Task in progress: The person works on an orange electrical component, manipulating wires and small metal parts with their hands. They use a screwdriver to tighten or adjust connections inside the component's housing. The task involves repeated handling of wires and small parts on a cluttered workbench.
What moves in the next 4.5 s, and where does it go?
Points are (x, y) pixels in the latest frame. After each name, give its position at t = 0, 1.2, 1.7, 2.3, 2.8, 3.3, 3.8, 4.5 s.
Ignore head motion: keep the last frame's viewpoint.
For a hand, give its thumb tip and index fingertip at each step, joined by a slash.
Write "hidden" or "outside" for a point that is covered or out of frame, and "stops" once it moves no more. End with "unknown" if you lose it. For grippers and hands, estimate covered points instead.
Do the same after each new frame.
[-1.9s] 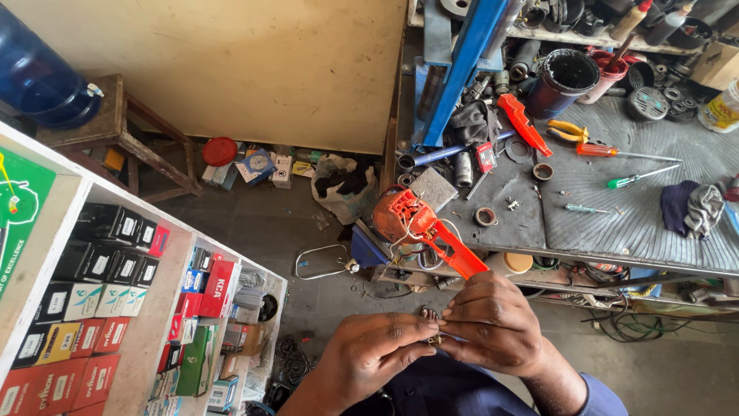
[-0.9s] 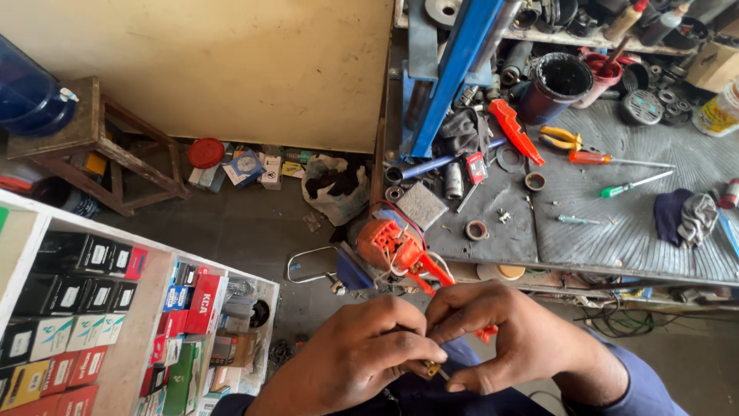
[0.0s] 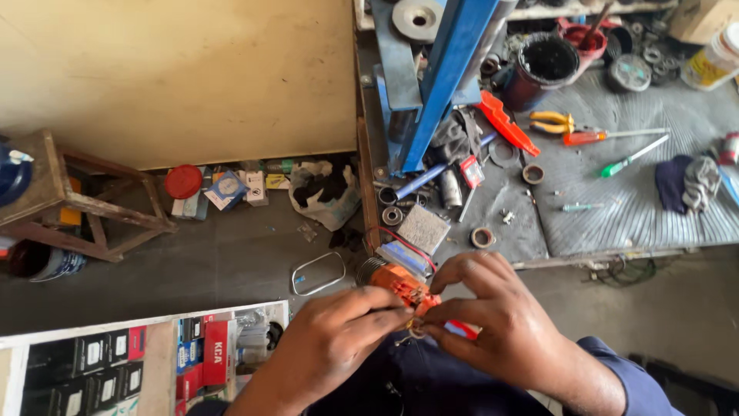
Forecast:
small brass brush holder: (415, 325) hidden hidden (410, 307) (403, 309) (407, 308) (410, 297) (410, 297)
left hand: (393, 330)/(406, 313) (383, 320)/(396, 306) (397, 318)/(400, 312) (390, 320)/(405, 303) (384, 317)/(398, 275) (395, 302)/(410, 266) (382, 275)/(397, 253) (414, 310)/(410, 288)
right hand: (428, 334)/(429, 316) (436, 345)/(441, 307) (435, 345)/(442, 309) (426, 359)/(423, 324) (426, 360)/(433, 318) (541, 343)/(550, 318) (528, 316)/(523, 294) (528, 319)/(516, 302)

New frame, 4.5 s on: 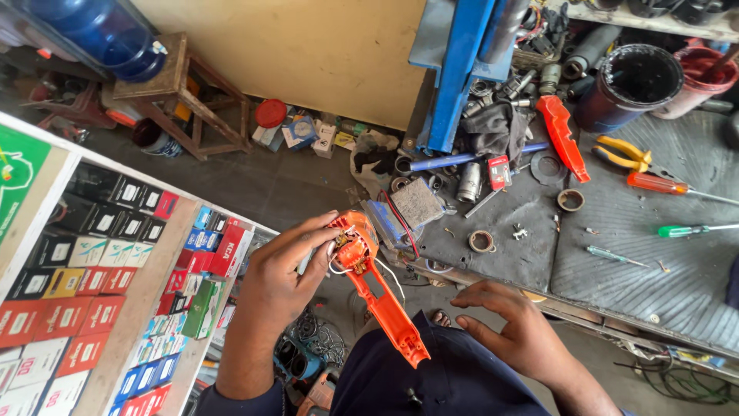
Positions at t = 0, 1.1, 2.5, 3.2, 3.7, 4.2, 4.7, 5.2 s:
left hand: (329, 247)/(333, 227) (315, 243)/(322, 203) (323, 236)/(318, 192) (325, 235)/(323, 191) (326, 235)/(324, 190) (315, 261)/(314, 218) (341, 355)/(338, 348) outside/(546, 414)
right hand: (458, 324)/(455, 302) (408, 275)/(425, 234) (353, 249)/(321, 198) (339, 243)/(315, 204) (339, 243)/(316, 204) (409, 260)/(404, 215) (437, 302)/(441, 284) (549, 233)/(546, 223)

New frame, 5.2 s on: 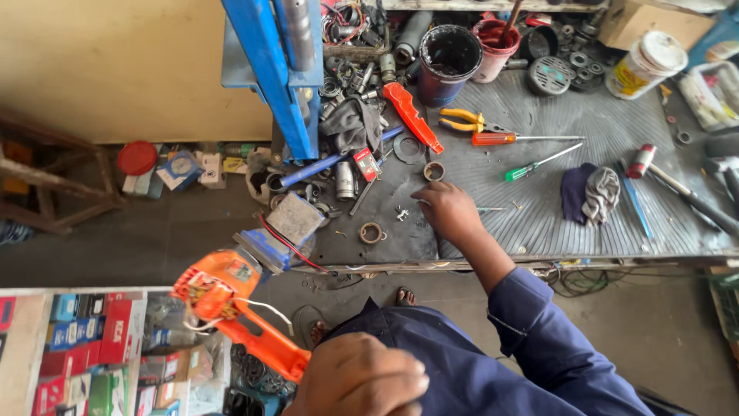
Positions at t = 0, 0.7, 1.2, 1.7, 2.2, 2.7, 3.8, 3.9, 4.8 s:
long green-handled screwdriver: (540, 163) (539, 162) (590, 156) (518, 195) (509, 204) (512, 215) (188, 212) (196, 211) (243, 249)
tiny metal screw: hidden hidden hidden (455, 236) (432, 257) (425, 264) hidden hidden hidden
left hand: (414, 394)/(411, 381) (398, 196)/(396, 194) (406, 202)/(395, 199) (447, 240)/(448, 235) (427, 263)/(430, 253) (417, 270)/(419, 260) (145, 298)/(120, 267) (139, 295)/(115, 259) (156, 318)/(111, 263)
right hand: (420, 205)/(415, 198) (549, 156)/(544, 152) (582, 156)/(582, 152) (523, 200)/(520, 193) (507, 217)/(503, 208) (501, 231)/(503, 223) (92, 288)/(96, 274) (93, 280)/(98, 267) (157, 297)/(149, 282)

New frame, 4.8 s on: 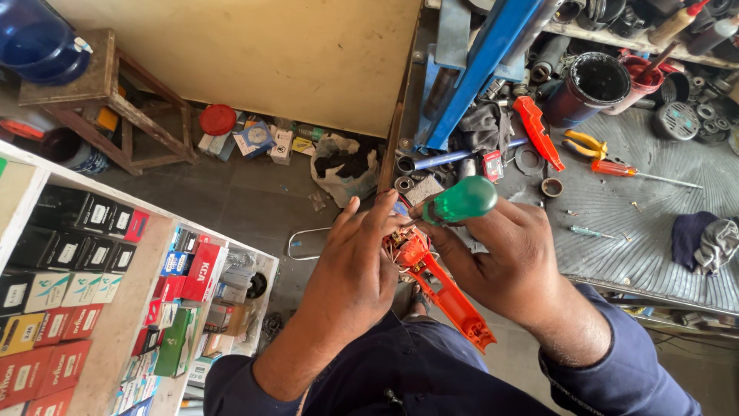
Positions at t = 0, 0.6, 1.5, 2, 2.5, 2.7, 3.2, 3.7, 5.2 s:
long green-handled screwdriver: (434, 211) (435, 225) (441, 238) (448, 232) hidden hidden hidden hidden hidden
left hand: (383, 251)/(388, 190) (383, 254)/(384, 195) (350, 223)/(360, 229) (576, 303)/(572, 242) (559, 286)/(590, 251) (530, 355)/(565, 318) (542, 292)/(606, 261) (528, 258)/(567, 241) (527, 229)/(530, 247)
right hand: (427, 228)/(437, 212) (425, 236)/(430, 223) (444, 242)/(418, 234) (429, 238)/(411, 220) (417, 237)/(398, 216) (421, 247)/(406, 214) (426, 239)/(422, 206) (426, 228)/(423, 201) (441, 210)/(426, 203)

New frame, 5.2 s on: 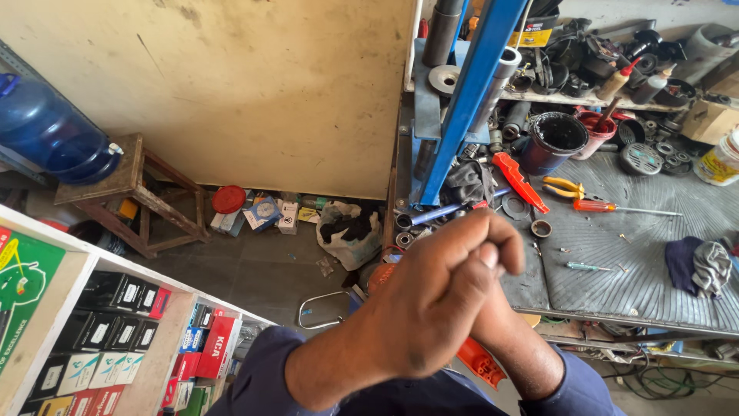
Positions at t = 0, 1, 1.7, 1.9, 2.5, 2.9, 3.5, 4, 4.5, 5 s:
long green-handled screwdriver: hidden hidden (306, 323) (272, 310) (610, 353) (555, 302) (552, 297) (554, 297) (531, 323) (549, 352)
left hand: (483, 260)/(494, 276) (379, 217)/(393, 247) (306, 330)/(314, 313) (272, 314)/(283, 295) (603, 372)/(599, 367) (554, 315)/(556, 308) (550, 304)/(555, 293) (553, 301)/(556, 293) (529, 335)/(517, 329) (546, 365)/(539, 360)
right hand: (435, 259)/(422, 254) (405, 285)/(402, 271) (548, 280)/(551, 270) (541, 280)/(542, 269) (548, 286)/(530, 266) (555, 286)/(547, 267) (561, 282)/(556, 267) (559, 284)/(554, 271) (527, 273)/(528, 266) (542, 291)/(533, 282)

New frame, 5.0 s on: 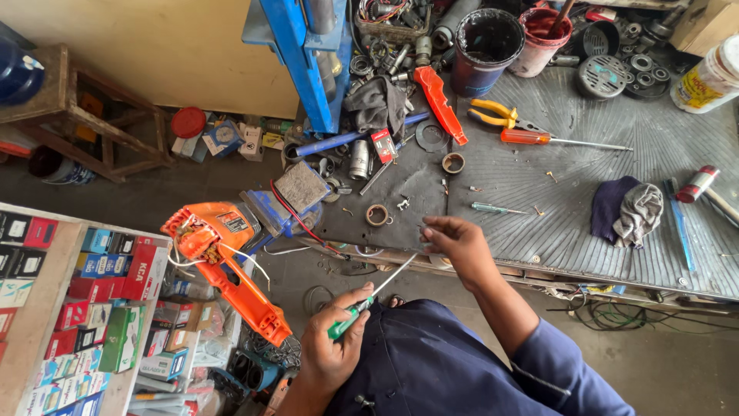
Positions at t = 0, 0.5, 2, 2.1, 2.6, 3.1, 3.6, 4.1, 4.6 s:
long green-handled screwdriver: (369, 300) (397, 322) (225, 314) (121, 341) outside outside outside outside outside
tiny metal screw: (423, 235) (456, 252) hidden hidden (272, 221) hidden hidden hidden hidden
left hand: (368, 313)/(347, 310) (393, 338)/(363, 340) (184, 344)/(175, 319) (78, 382)/(66, 359) outside outside (11, 289)/outside (34, 279)/outside outside
right hand: (427, 230)/(423, 220) (464, 246)/(458, 245) (357, 285)/(346, 256) (349, 280)/(341, 252) (293, 224)/(287, 213) (207, 244)/(199, 236) (182, 272)/(175, 262) (193, 300)/(186, 284) (190, 314)/(185, 294)

